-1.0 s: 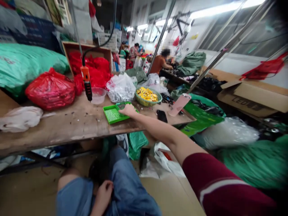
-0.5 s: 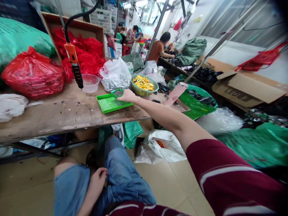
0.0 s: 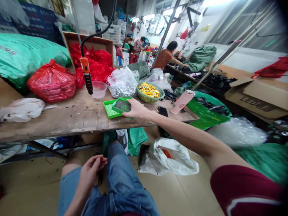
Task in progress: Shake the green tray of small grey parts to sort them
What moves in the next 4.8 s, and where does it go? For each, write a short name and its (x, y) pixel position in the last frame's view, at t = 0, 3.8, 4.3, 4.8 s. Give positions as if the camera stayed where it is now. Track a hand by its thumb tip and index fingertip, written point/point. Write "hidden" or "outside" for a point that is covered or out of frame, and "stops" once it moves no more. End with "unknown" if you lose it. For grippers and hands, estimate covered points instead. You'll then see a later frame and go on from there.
small green tray of grey parts: (122, 106) (129, 191) (122, 196) (121, 197)
left hand: (101, 157)/(102, 157) (98, 184)/(104, 168) (94, 189)/(98, 170) (96, 190)/(103, 173)

